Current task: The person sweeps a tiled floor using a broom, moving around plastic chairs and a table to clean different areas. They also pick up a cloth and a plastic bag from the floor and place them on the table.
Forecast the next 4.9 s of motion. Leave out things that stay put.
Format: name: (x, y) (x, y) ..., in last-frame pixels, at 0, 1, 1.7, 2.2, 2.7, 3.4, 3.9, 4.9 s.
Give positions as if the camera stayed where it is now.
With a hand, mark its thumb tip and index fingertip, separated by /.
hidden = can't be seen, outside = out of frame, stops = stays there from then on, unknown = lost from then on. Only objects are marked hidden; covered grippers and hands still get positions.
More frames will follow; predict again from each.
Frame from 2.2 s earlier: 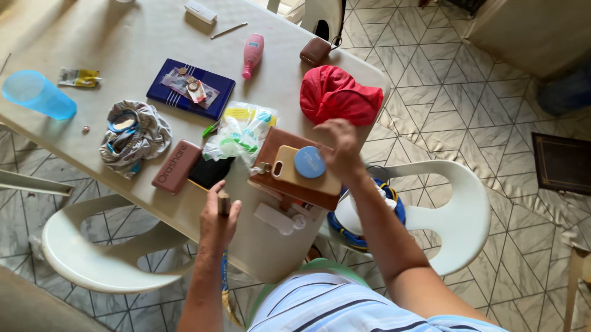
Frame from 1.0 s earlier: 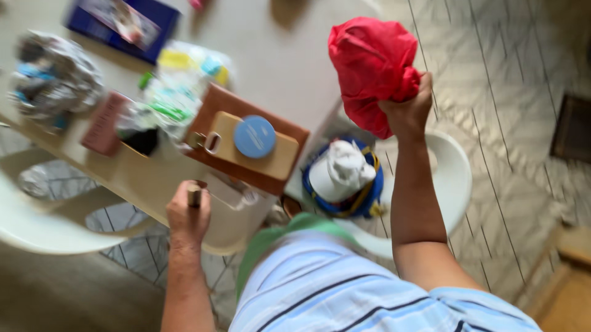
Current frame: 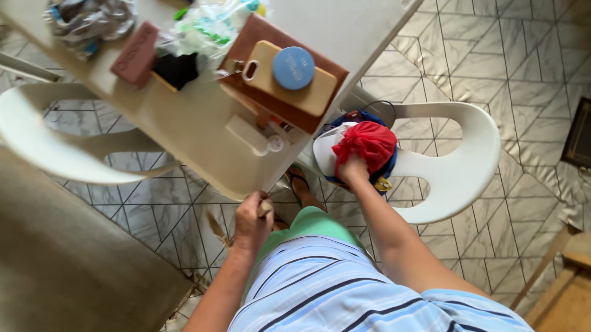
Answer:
blue-handled straw broom: (235, 235) (229, 241) (145, 214) (159, 247) (39, 150) outside outside (18, 71)
red cloth: (367, 146) (343, 168) (343, 168) hidden hidden hidden hidden hidden
left hand: (268, 201)/(268, 197) (227, 281)/(208, 256) (229, 286)/(211, 273) (161, 276)/(145, 269) (92, 265)/(83, 259) outside outside outside
right hand: (338, 163)/(353, 157) (258, 253)/(257, 258) (190, 234)/(197, 236) (172, 247)/(173, 245) (101, 200)/(94, 198) (25, 168)/(21, 162) outside (32, 82)/(39, 83)

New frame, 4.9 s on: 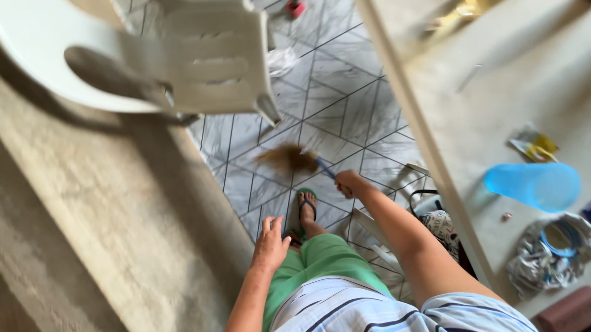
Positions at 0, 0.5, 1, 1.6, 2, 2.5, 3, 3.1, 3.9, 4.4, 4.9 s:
blue-handled straw broom: (319, 163) (351, 133) (370, 179) (364, 153) (358, 134) (371, 148) (358, 115) (344, 88) (347, 145) (319, 70) (269, 53)
white plastic chair: (162, 60) (162, 60) (162, 60) (162, 60) (162, 60) (162, 60) (162, 60) (162, 60) (162, 60) (162, 60) (149, 64)
left hand: (289, 238)/(280, 216) (352, 150)/(361, 134) (412, 55)/(436, 42) (326, 90)/(337, 87) (295, 71)/(274, 57) (303, 130)/(286, 101) (298, 137)/(279, 111) (297, 138)/(276, 113) (261, 146)/(237, 122) (173, 118)/(159, 103) (152, 126)/(152, 126)
right hand: (333, 183)/(335, 183) (366, 211)/(369, 195) (341, 202)/(341, 203) (345, 188)/(352, 181) (354, 139)/(347, 145) (360, 177)/(373, 160) (344, 127)/(344, 132) (326, 109)/(326, 110) (330, 163)/(329, 163) (331, 138)/(336, 126) (293, 97)/(295, 90)

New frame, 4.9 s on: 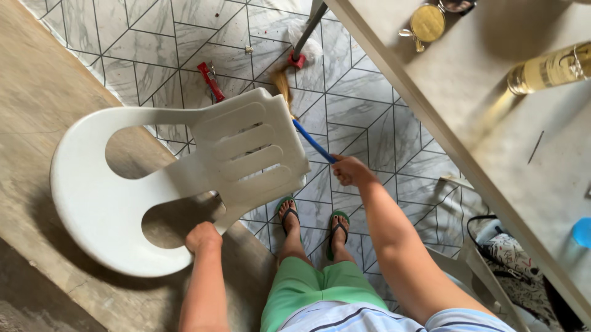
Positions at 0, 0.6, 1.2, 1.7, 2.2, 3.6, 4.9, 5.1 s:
blue-handled straw broom: (301, 129) (363, 121) (350, 153) (376, 242) (446, 236) (381, 245) (278, 124) (242, 81)
white plastic chair: (189, 171) (202, 179) (225, 179) (336, 170) (438, 200) (375, 142) stops
left hand: (213, 236)/(212, 234) (225, 264)/(209, 254) (260, 266)/(239, 255) (405, 265)/(382, 237) (457, 290)/(437, 267) (382, 260)/(391, 248) (270, 203)/(257, 194) (281, 198)/(266, 191)
right hand: (336, 168)/(333, 156) (356, 173)/(357, 166) (365, 224)/(362, 223) (376, 251)/(367, 252) (427, 249)/(423, 250) (367, 252)/(372, 258) (278, 127)/(282, 132) (271, 111)/(268, 111)

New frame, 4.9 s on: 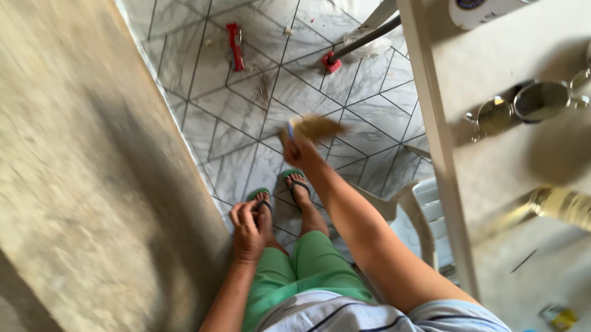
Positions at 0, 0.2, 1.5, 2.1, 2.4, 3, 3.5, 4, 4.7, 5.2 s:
blue-handled straw broom: (294, 132) (275, 76) (372, 109) (300, 146) (232, 211) (284, 51) (240, 221) (208, 121) (239, 95) (319, 59)
left hand: (262, 215)/(253, 202) (275, 215)/(263, 204) (285, 209)/(277, 192) (277, 217)/(265, 203) (254, 223)/(238, 214) (265, 220)/(252, 209) (262, 222)/(246, 210) (258, 228)/(245, 218) (261, 222)/(246, 209) (284, 188)/(281, 184)
right hand: (292, 134)/(295, 142) (293, 117)/(290, 115) (370, 161)/(373, 148) (316, 224)/(315, 208) (285, 225)/(281, 218) (310, 111)/(311, 104) (298, 204)/(295, 204) (260, 172)/(254, 163) (295, 163)/(293, 158) (339, 141)/(338, 127)

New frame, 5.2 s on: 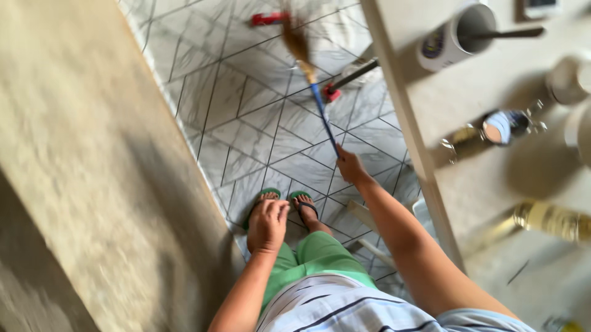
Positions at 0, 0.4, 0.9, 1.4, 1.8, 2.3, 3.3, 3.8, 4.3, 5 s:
blue-handled straw broom: (316, 92) (371, 181) (240, 148) (375, 198) (344, 324) (340, 318) outside outside outside outside
left hand: (288, 207)/(284, 204) (276, 200)/(267, 202) (295, 200)/(303, 190) (321, 239)/(329, 235) (344, 321)/(363, 325) outside outside outside outside outside
right hand: (338, 163)/(337, 150) (344, 223)/(347, 219) (269, 197)/(269, 202) (342, 241)/(353, 232) outside outside outside outside outside outside

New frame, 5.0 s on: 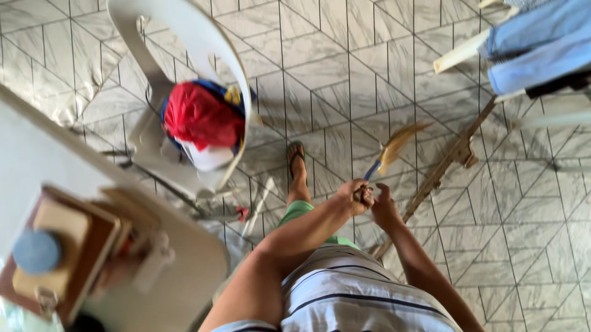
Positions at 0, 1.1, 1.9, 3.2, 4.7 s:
blue-handled straw broom: (376, 166) (318, 24) outside outside outside
left hand: (366, 182)/(361, 187) (316, 37)/(315, 47) outside outside outside
right hand: (368, 198)/(380, 185) (357, 41)/(360, 43) outside outside outside

